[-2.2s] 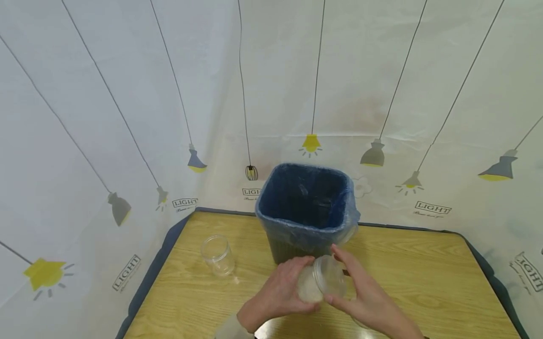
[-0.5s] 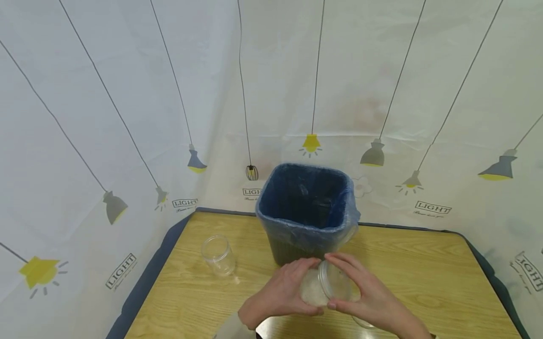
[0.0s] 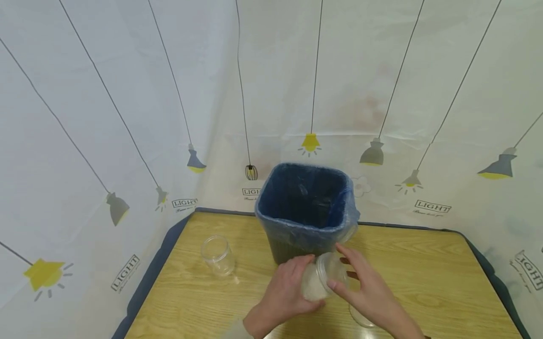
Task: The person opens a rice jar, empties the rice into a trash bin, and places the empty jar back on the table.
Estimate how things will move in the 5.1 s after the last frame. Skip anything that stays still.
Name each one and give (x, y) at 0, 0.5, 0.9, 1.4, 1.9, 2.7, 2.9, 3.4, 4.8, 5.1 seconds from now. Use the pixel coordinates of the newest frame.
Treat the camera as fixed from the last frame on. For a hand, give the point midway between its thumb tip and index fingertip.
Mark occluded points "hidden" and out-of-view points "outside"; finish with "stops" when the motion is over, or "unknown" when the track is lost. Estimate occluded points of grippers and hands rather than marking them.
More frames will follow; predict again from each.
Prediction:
right hand: (329, 256) (323, 260) (322, 264) (322, 270) (322, 268) (321, 261) (320, 263) (321, 269) (322, 262) (320, 268)

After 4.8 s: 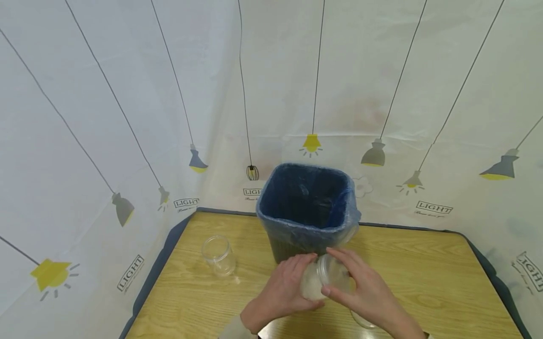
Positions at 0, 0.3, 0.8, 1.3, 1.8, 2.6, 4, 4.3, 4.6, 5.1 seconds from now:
clear plastic rice jar: (315, 281) (315, 284) (317, 281) (317, 281) (316, 284) (316, 284) (310, 280) (304, 279) (301, 282) (297, 283)
clear round jar lid: (333, 275) (333, 280) (337, 273) (337, 276) (337, 279) (336, 278) (340, 280) (341, 294) (333, 304) (321, 312)
left hand: (318, 274) (318, 278) (318, 275) (319, 275) (319, 278) (318, 278) (310, 275) (305, 276) (303, 278) (299, 280)
right hand: (323, 263) (321, 269) (325, 258) (324, 262) (324, 270) (324, 264) (329, 272) (329, 280) (322, 293) (312, 305)

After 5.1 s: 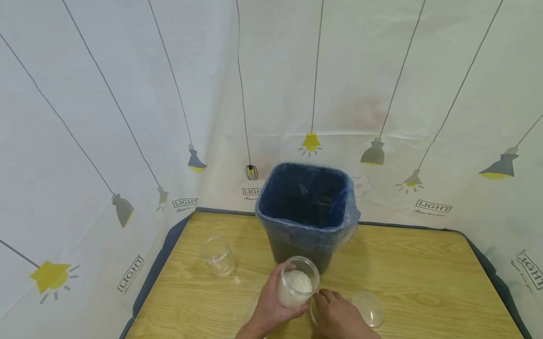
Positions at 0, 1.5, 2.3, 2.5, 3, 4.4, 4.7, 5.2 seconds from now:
clear plastic rice jar: (297, 282) (290, 267) (285, 253) (280, 244) (269, 222) (280, 195) stops
left hand: (299, 279) (292, 263) (287, 250) (282, 242) (270, 222) (277, 195) (276, 192) (275, 189)
right hand: (312, 305) (355, 221) (339, 203) (339, 204) (346, 205) unknown

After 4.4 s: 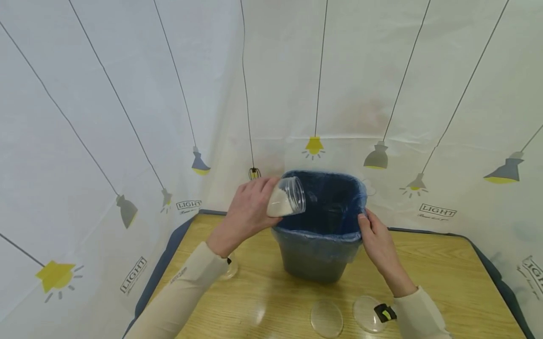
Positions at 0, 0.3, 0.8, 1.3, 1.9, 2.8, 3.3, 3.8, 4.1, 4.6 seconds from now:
left hand: (280, 197) (279, 194) (279, 192) (280, 189) (280, 190) (279, 185) stops

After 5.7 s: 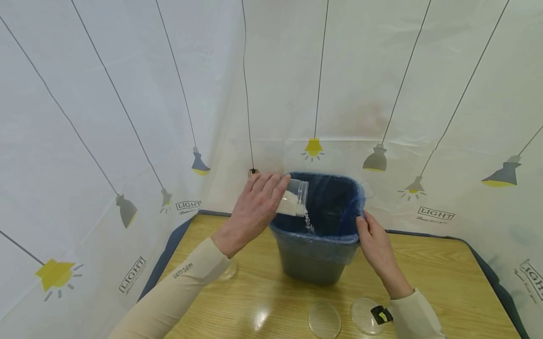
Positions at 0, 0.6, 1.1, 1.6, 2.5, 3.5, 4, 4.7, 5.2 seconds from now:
clear plastic rice jar: (288, 197) (292, 200) (292, 200) (293, 201) (294, 200) (297, 204) (299, 205) (296, 204) (295, 206)
left hand: (282, 185) (285, 190) (284, 191) (284, 190) (284, 190) (287, 194) (290, 194) stops

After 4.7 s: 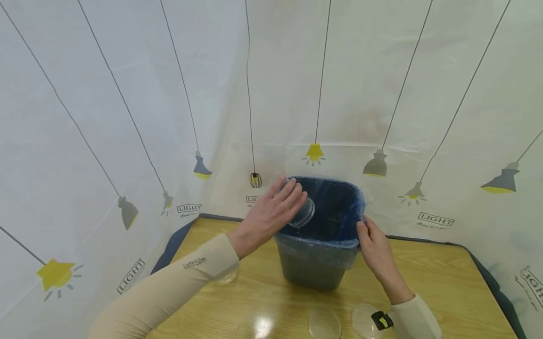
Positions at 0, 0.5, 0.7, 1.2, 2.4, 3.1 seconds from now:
clear plastic rice jar: (297, 207) (296, 210) (297, 207) (283, 200) (247, 232) (251, 261)
left hand: (292, 200) (290, 201) (289, 199) (277, 198) (252, 227) (257, 259)

